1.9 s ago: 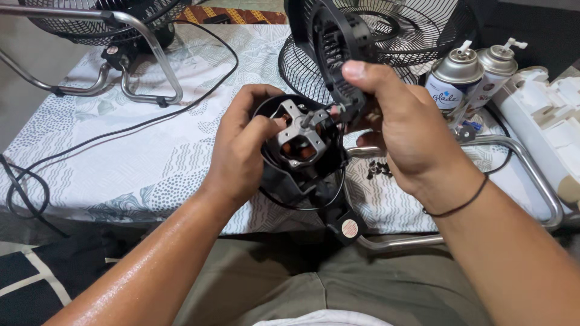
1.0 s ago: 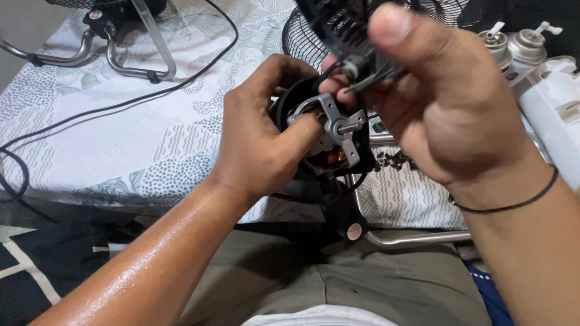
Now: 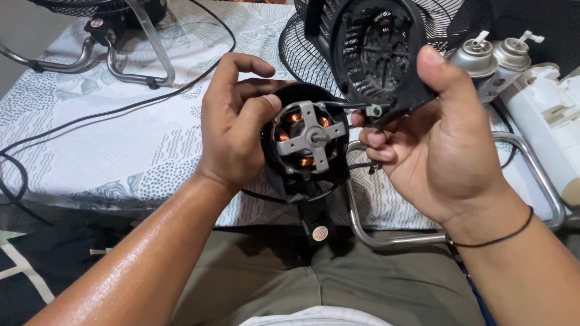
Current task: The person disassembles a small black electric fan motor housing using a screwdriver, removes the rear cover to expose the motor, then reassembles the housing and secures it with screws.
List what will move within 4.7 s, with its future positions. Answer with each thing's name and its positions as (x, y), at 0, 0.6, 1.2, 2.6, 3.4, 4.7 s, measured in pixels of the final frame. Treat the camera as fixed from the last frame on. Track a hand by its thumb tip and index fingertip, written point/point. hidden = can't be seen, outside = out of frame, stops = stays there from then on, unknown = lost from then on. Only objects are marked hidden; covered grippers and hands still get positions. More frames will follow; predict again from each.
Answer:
black fan motor housing with motor: (306, 142) (321, 143) (317, 143) (287, 126) (302, 123) (273, 124)
black vented rear motor cover: (373, 54) (374, 48) (374, 51) (357, 35) (328, 61) (324, 43)
left hand: (265, 101)/(267, 73) (300, 99)/(298, 89) (285, 102)/(285, 96) (287, 165)/(288, 92) (313, 153)/(314, 68) (273, 141)/(279, 81)
right hand: (436, 49)/(367, 83) (435, 32)/(381, 74) (431, 53)/(383, 81) (428, 13)/(339, 52) (372, 117)/(354, 84) (373, 33)/(320, 59)

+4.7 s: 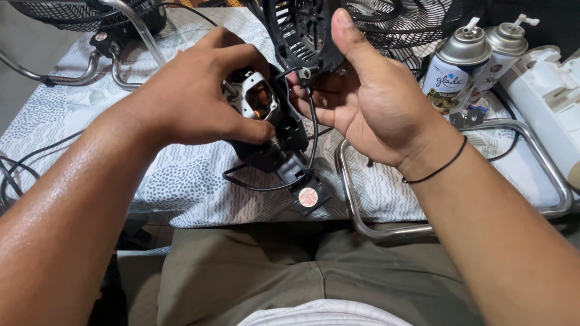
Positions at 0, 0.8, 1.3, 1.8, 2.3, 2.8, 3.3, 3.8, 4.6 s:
black fan motor housing with motor: (263, 118) (260, 136) (263, 146) (266, 146) (266, 150) (275, 152) (278, 136) (280, 143) (274, 151)
black vented rear motor cover: (304, 32) (266, 39) (251, 56) (260, 68) (258, 71) (258, 75) (269, 82) (273, 88) (260, 87)
left hand: (263, 134)/(266, 75) (274, 117)/(271, 91) (256, 128)/(260, 102) (262, 123)/(238, 76) (263, 123)/(197, 90) (261, 127)/(189, 91) (261, 125)/(198, 85) (262, 145)/(217, 60) (242, 144)/(275, 44)
right hand: (350, 18)/(302, 49) (274, 71)/(286, 70) (262, 111)/(277, 81) (269, 116)/(298, 62) (272, 128)/(303, 49) (272, 135)/(282, 66) (275, 153)/(308, 88) (278, 163)/(319, 80) (281, 139)/(305, 48)

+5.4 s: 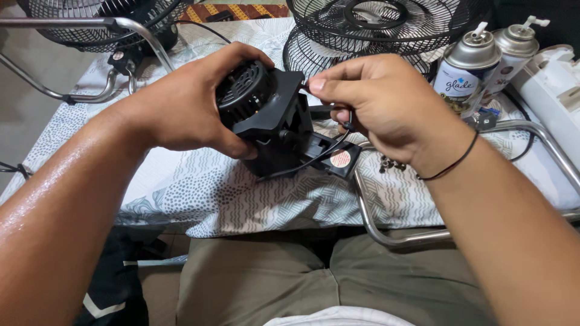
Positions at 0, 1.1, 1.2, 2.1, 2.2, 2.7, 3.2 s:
black vented rear motor cover: (256, 98) (267, 101) (268, 101) (269, 94) (270, 95) (274, 92) (276, 91)
black motor power cord: (335, 145) (379, 145) (384, 145) (346, 166) (347, 167) (344, 160) (358, 186)
left hand: (246, 153)/(268, 68) (256, 155)/(280, 68) (256, 155)/(282, 71) (257, 150)/(280, 67) (259, 149)/(278, 66) (264, 148)/(281, 67) (265, 150)/(285, 66)
right hand: (315, 85)/(311, 91) (377, 58)/(359, 59) (359, 73)/(354, 70) (323, 94)/(322, 85) (324, 95)/(323, 87) (325, 97)/(322, 88) (334, 116)/(328, 103)

